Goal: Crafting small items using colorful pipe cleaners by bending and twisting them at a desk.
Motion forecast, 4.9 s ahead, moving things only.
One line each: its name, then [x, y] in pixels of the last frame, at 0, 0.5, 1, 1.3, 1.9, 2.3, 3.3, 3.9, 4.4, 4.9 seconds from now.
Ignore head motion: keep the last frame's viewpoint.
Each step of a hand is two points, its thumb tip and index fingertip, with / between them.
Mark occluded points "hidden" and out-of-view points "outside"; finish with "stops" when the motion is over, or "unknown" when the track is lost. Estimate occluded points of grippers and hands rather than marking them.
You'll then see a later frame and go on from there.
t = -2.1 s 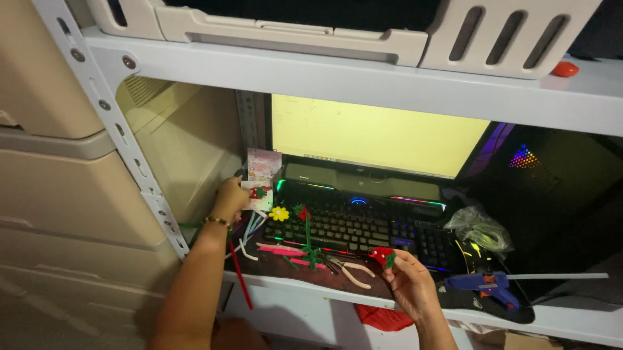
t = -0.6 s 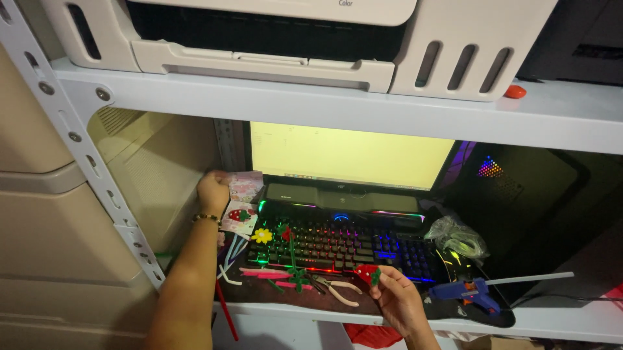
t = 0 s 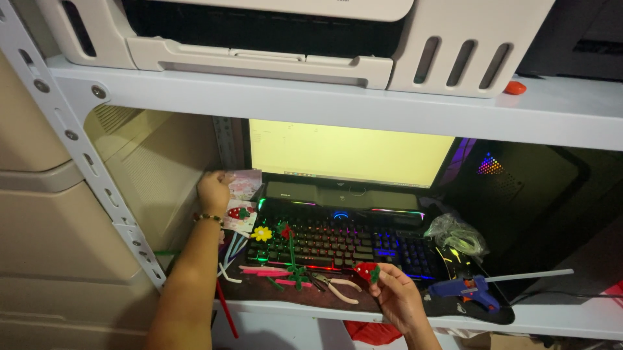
left hand: [233, 179]/[226, 176] [222, 175]/[219, 175] [215, 173]/[216, 166] [218, 170]/[218, 165] [227, 184]/[235, 168] [231, 182]/[237, 174] [233, 185]/[238, 180] [237, 180]/[227, 162] [223, 185]/[222, 188] [231, 186]/[230, 185]

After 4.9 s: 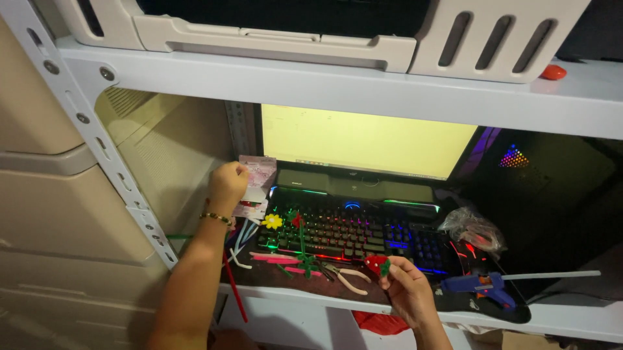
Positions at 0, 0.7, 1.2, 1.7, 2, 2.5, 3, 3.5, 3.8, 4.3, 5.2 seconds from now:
red pipe-cleaner strawberry: [377, 264] [376, 265] [375, 265] [376, 264] [373, 266] [367, 274] [322, 219] [317, 215] stops
red pipe-cleaner flower with green stem: [302, 243] [302, 243] [302, 243] [302, 243] [302, 243] [302, 243] [302, 243] [302, 243] [302, 234] [303, 231] [313, 224]
left hand: [244, 173]/[243, 171] [240, 166]/[238, 171] [245, 180]/[245, 185] [247, 168]/[248, 148] [301, 228]/[301, 216] [356, 280]/[358, 269] [249, 293]/[244, 278] [253, 291]/[239, 276] [258, 288]/[247, 273] [256, 292]/[253, 278] [225, 275]/[225, 259]
right hand: [393, 267]/[386, 260] [393, 268]/[386, 262] [392, 268]/[385, 262] [392, 266]/[386, 261] [391, 270]/[384, 263] [383, 280]/[377, 271] [327, 225]/[328, 221] [299, 267]/[306, 244] [303, 257]/[300, 244] [308, 251]/[300, 243] [319, 247]/[311, 242]

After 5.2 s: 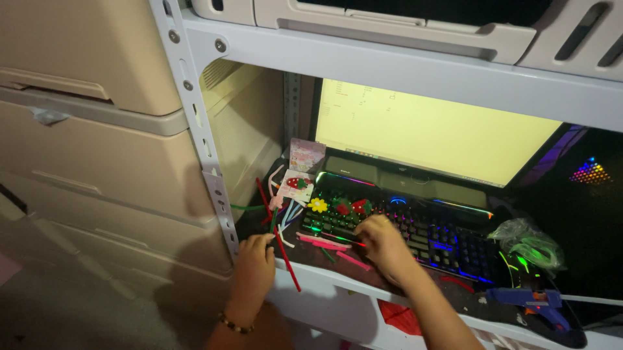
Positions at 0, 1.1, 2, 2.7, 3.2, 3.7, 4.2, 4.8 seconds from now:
red pipe-cleaner flower with green stem: [358, 216] [374, 207] stops
short white pipe cleaner: [283, 241] hidden [361, 324] [363, 336] [381, 339] outside outside outside
left hand: [270, 252]/[272, 237] [329, 244]/[334, 239] [358, 329]/[360, 323] [359, 340]/[360, 336] [376, 338]/[376, 335] outside outside outside
right hand: [365, 239]/[358, 233] [360, 270]/[362, 257] outside/[606, 324] [578, 336]/[573, 312] outside outside outside outside

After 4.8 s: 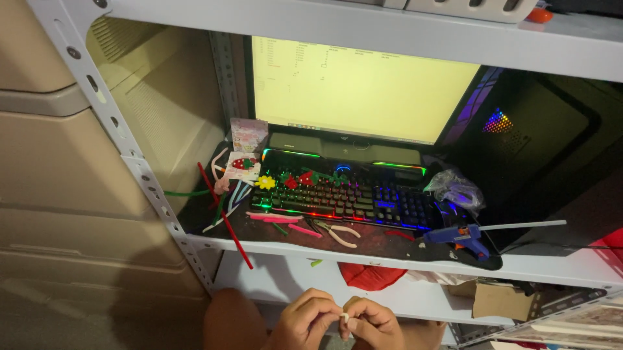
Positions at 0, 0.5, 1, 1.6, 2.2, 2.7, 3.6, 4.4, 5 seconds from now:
short white pipe cleaner: [346, 318] [341, 314] [343, 313] [337, 314] [336, 314] [334, 317] [334, 315] [342, 294] [348, 300]
left hand: [335, 316]/[336, 314] [329, 318]/[336, 313] [333, 322]/[337, 317] [331, 324]/[333, 319] [330, 327]/[331, 319] [326, 324]/[330, 318] [328, 318]/[331, 317] [337, 304]/[336, 300] [345, 312]/[347, 300]
right hand: [351, 323]/[345, 319] [346, 321]/[341, 319] [347, 322]/[346, 316] [345, 323]/[342, 312] [342, 320]/[340, 312] [341, 325]/[335, 322] [337, 323]/[335, 318] [348, 297]/[345, 292] [353, 304]/[351, 295]

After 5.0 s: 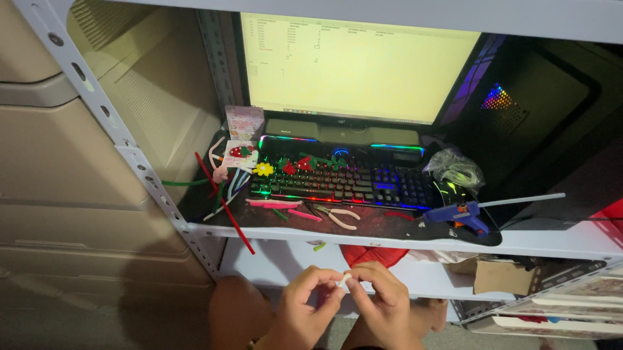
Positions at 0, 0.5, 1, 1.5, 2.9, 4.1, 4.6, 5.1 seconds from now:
short white pipe cleaner: [344, 282] [348, 282] [346, 288] [346, 293] [348, 298] [341, 294] [344, 292] [351, 289]
left hand: [341, 295]/[342, 282] [342, 293]/[343, 291] [342, 296]/[343, 295] [339, 300]/[342, 302] [343, 312]/[344, 305] [332, 294]/[332, 294] [337, 299]/[337, 298] [339, 291]/[346, 287]
right hand: [348, 286]/[346, 278] [349, 284]/[354, 276] [348, 290]/[346, 287] [352, 299]/[346, 289] [349, 301]/[349, 294] [348, 304]/[349, 302] [350, 296]/[347, 288] [351, 299]/[351, 286]

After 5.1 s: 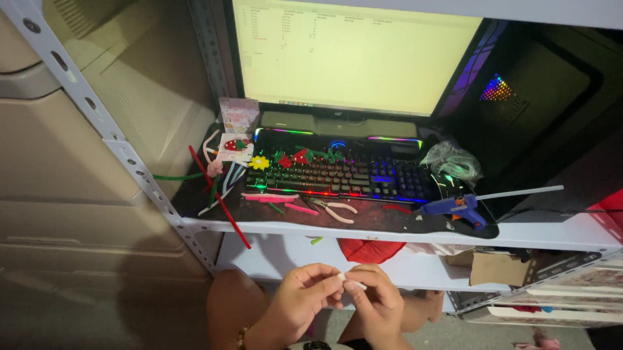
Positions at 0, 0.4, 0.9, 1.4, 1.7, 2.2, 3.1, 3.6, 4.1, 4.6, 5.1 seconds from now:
short white pipe cleaner: [348, 280] [348, 289] [348, 291] [347, 277] [345, 280] [349, 278] [351, 280] [348, 293] [352, 283] [351, 280] [349, 277]
left hand: [335, 281]/[343, 278] [334, 282]/[337, 285] [334, 294]/[334, 296] [339, 280]/[346, 279] [340, 288]/[344, 286] [343, 288]/[352, 282] [344, 287]/[350, 283] [344, 299]/[342, 299] [346, 286]/[352, 286] [351, 296]/[344, 294] [347, 280]/[352, 276]
right hand: [347, 289]/[347, 277] [344, 304]/[347, 282] [344, 295]/[342, 290] [350, 290]/[350, 278] [351, 290]/[350, 281] [356, 287]/[356, 279] [357, 286]/[356, 278] [348, 298]/[350, 292] [358, 290]/[357, 283] [351, 297]/[349, 287] [354, 287]/[357, 280]

